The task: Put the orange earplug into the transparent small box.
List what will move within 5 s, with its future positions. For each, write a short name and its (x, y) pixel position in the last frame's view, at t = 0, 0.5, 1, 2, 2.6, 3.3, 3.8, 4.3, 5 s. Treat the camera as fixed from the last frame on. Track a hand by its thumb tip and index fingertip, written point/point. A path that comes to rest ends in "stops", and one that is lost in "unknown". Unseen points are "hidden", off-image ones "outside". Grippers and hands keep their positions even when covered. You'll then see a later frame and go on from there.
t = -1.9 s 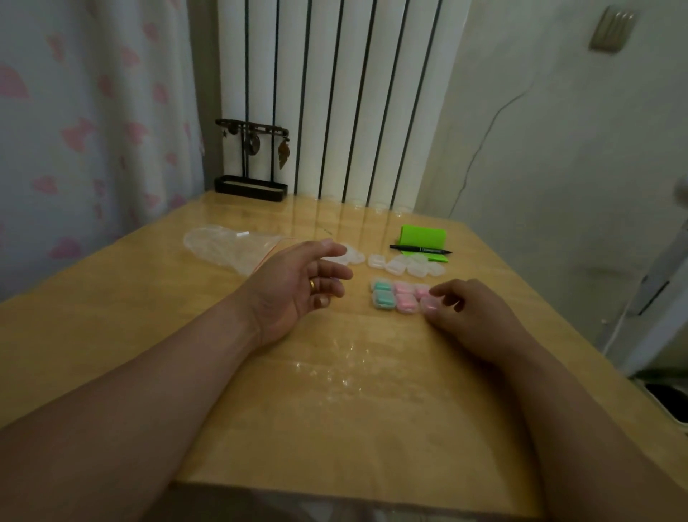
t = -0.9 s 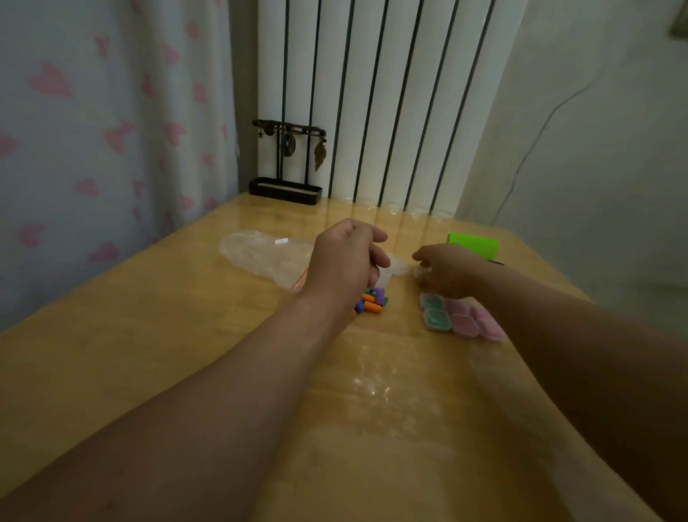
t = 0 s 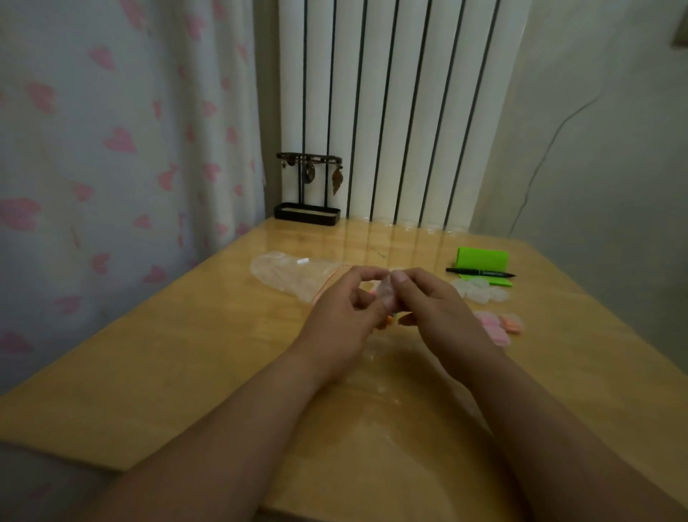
small clear plastic box: (386, 291) (385, 291) (375, 298) (333, 286) (338, 271) (345, 282) (354, 289) (348, 280) (338, 272)
orange foam earplug: hidden hidden hidden (384, 318) (384, 318) (379, 313) (354, 290) (350, 287) (340, 279)
left hand: (396, 283)/(392, 267) (385, 284)/(391, 275) (365, 285)/(382, 284) (323, 248)/(358, 269) (330, 243)/(357, 257) (333, 250)/(365, 273) (341, 257)/(378, 277) (333, 250)/(371, 271) (330, 244)/(359, 262)
right hand: (399, 274)/(386, 283) (389, 282)/(382, 290) (387, 287)/(380, 297) (410, 261)/(398, 264) (402, 292)/(393, 286) (385, 310)/(383, 308) (359, 289)/(360, 285) (389, 260)/(378, 257) (363, 320)/(358, 316)

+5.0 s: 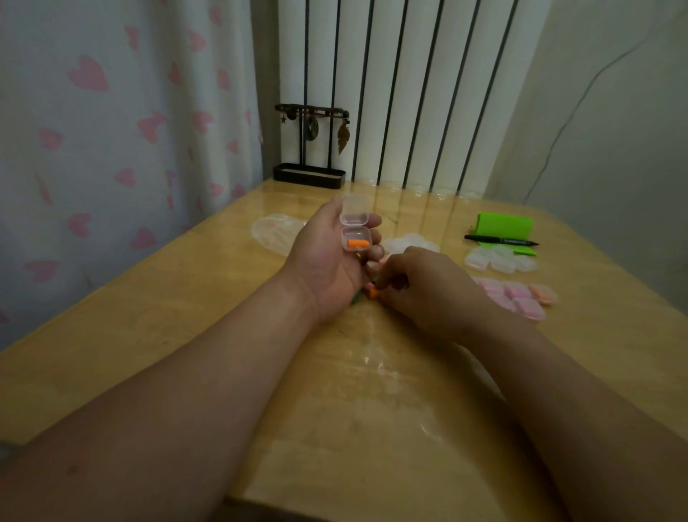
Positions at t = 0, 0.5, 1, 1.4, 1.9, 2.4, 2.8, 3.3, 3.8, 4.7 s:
small clear plastic box: (356, 236) (369, 247) (372, 253) (374, 253) (378, 256) (385, 253) hidden hidden hidden (583, 317)
orange foam earplug: (358, 243) (370, 255) (375, 261) (377, 261) (377, 263) hidden hidden hidden hidden hidden
orange foam earplug: (373, 291) (405, 256) (372, 250) (374, 253) (377, 257) hidden hidden hidden hidden hidden
left hand: (346, 202)/(379, 224) (352, 214)/(391, 240) (363, 218)/(403, 243) (361, 218)/(404, 245) (361, 216)/(410, 249) (389, 239)/(410, 245) (396, 247)/(416, 251) (387, 247)/(407, 253) (387, 232)/(407, 241) (417, 207)/(432, 215)
right hand: (381, 291)/(376, 286) (410, 256)/(411, 250) (383, 248)/(379, 246) (391, 235)/(385, 238) (415, 203)/(390, 215) (379, 261)/(388, 230) (376, 266)/(377, 239) (375, 267)/(376, 231) (386, 252)/(388, 233) (561, 310)/(576, 309)

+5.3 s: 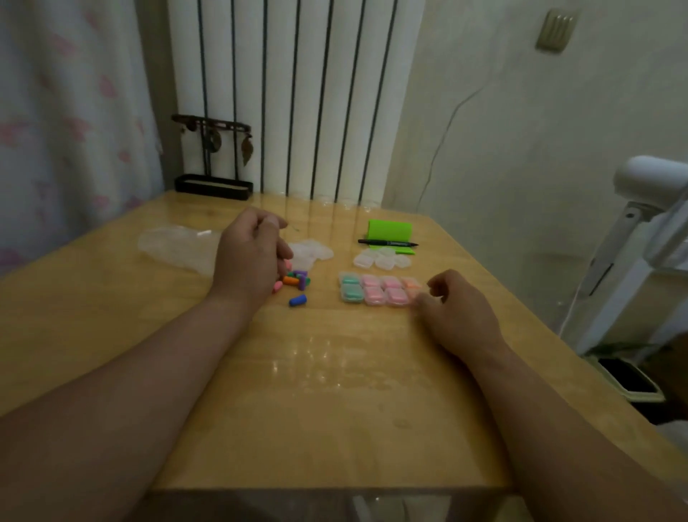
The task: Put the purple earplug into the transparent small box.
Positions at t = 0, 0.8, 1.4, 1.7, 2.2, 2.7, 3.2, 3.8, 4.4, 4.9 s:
small clear plastic box: hidden hidden hidden (319, 245) (314, 244) (314, 245) (315, 250) (314, 249) (314, 259) (321, 269)
left hand: (269, 218)/(286, 227) (248, 208)/(267, 206) (272, 218)/(281, 210) (321, 241)/(322, 229) (317, 240)/(319, 227) (321, 243)/(316, 231) (318, 243)/(325, 229) (312, 245)/(320, 239) (290, 239)/(307, 240) (320, 286)/(336, 273)
right hand: (420, 298)/(429, 288) (327, 238)/(315, 223) (308, 223)/(306, 208) (323, 230)/(319, 231) (327, 237)/(320, 231) (325, 234)/(313, 239) (320, 241)/(318, 243) (313, 246)/(316, 251) (322, 248)/(318, 250) (331, 242)/(321, 240)

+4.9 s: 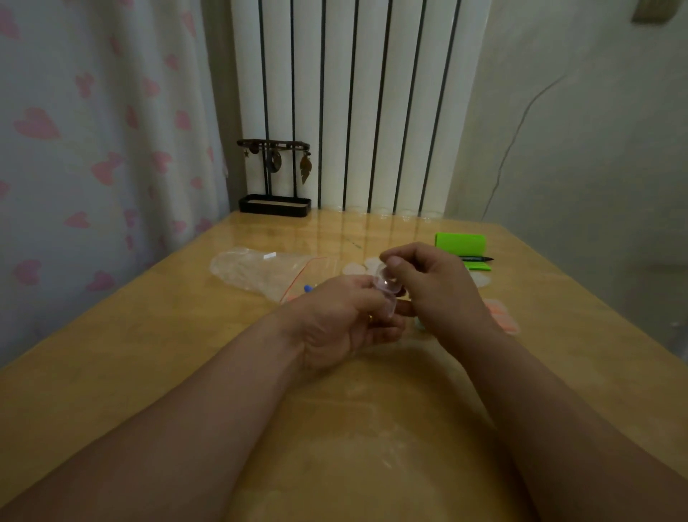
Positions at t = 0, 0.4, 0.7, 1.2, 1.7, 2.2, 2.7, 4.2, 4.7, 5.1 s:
small clear plastic box: (387, 294) (309, 246) (295, 244) (305, 248) (332, 264) (342, 278) (321, 265) (331, 267) (337, 275) (340, 276)
purple foam earplug: (370, 309) (370, 309) (370, 309) (370, 309) (386, 272) (342, 285) (323, 273) (332, 275) (338, 284) (340, 285)
purple foam earplug: (365, 297) (365, 297) (365, 297) (365, 297) (365, 297) (365, 297) (365, 297) (379, 267) (337, 274) (337, 277)
left hand: (388, 315)/(405, 298) (298, 219)/(335, 231) (282, 220)/(315, 230) (295, 223)/(326, 237) (317, 238)/(351, 252) (333, 247)/(365, 262) (312, 235)/(344, 248) (318, 236)/(353, 251) (334, 245)/(373, 260) (335, 248)/(372, 260)
right hand: (398, 263)/(386, 261) (404, 256)/(393, 257) (389, 285)/(376, 279) (376, 301)/(367, 284) (391, 272)/(393, 266) (351, 281)/(353, 280) (399, 257)/(388, 251) (385, 265)/(382, 263) (346, 270)/(341, 266) (346, 269)/(341, 259)

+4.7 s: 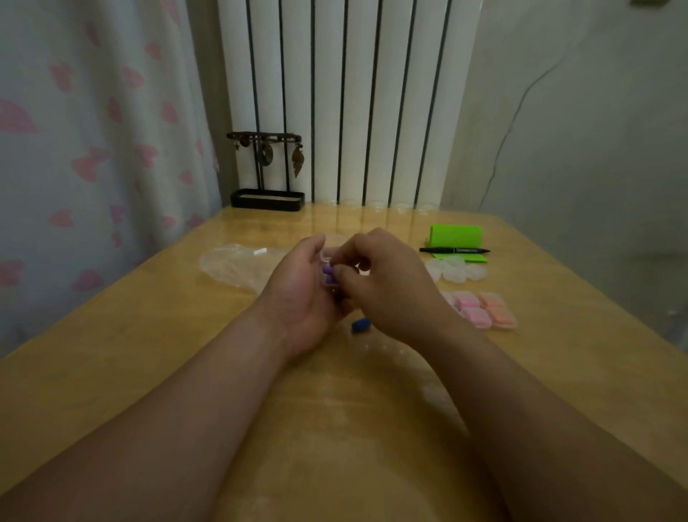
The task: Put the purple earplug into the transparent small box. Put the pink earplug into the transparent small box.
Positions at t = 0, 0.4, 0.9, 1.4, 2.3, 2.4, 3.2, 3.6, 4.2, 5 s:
small clear plastic box: (329, 270) (332, 271) (324, 269) (344, 271) (348, 276) (351, 274) (520, 336) (516, 341) hidden hidden
purple foam earplug: (330, 279) (332, 280) (327, 276) (344, 274) hidden hidden hidden hidden hidden hidden
purple foam earplug: (328, 269) (328, 273) (324, 271) (345, 268) hidden hidden hidden hidden hidden hidden
left hand: (326, 239)/(366, 254) (327, 242)/(365, 254) (307, 239)/(351, 255) (344, 259)/(361, 260) (341, 262)/(357, 261) (346, 265)/(361, 266) (363, 255)/(377, 253) (351, 251)/(368, 250) (294, 251)/(316, 242) (294, 253)/(312, 246)
right hand: (338, 264)/(332, 261) (338, 264)/(333, 253) (335, 251)/(331, 245) (334, 288)/(342, 234) (336, 274)/(333, 250) (338, 274)/(335, 250) (511, 332)/(534, 331) (506, 331)/(528, 336) (416, 271)/(411, 261) (377, 274)/(368, 253)

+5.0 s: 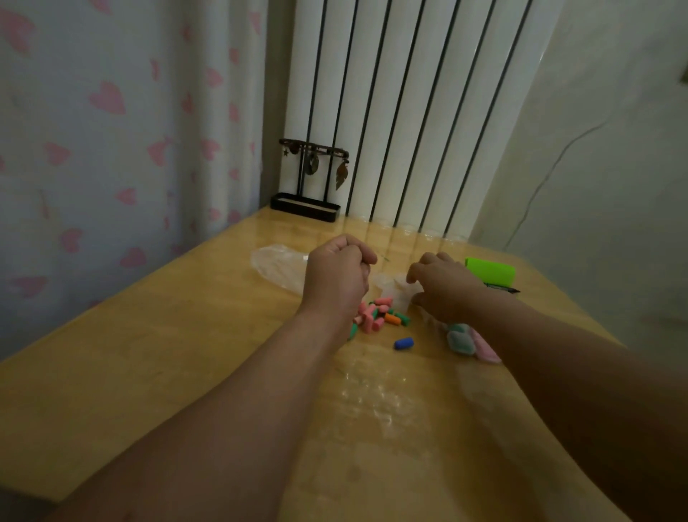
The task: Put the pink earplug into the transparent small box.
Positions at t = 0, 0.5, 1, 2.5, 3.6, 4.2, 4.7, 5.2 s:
small clear plastic box: (413, 287) (425, 280) (425, 284) (415, 287) (339, 273) (358, 284) (368, 293) (358, 285)
pink foam earplug: hidden hidden hidden hidden (388, 307) (408, 293) (369, 302) (359, 294)
left hand: (351, 265)/(373, 262) (428, 281)/(425, 266) (420, 280)/(423, 280) (405, 284)/(413, 274) (347, 251)/(365, 261) (352, 261)/(382, 272) (361, 267)/(396, 280) (351, 259)/(383, 269)
right hand: (414, 297)/(406, 275) (427, 272)/(425, 272) (421, 289)/(427, 268) (447, 277)/(441, 273) (390, 309)/(384, 296) (411, 295)/(416, 290) (369, 302)/(380, 302) (404, 277)/(399, 273)

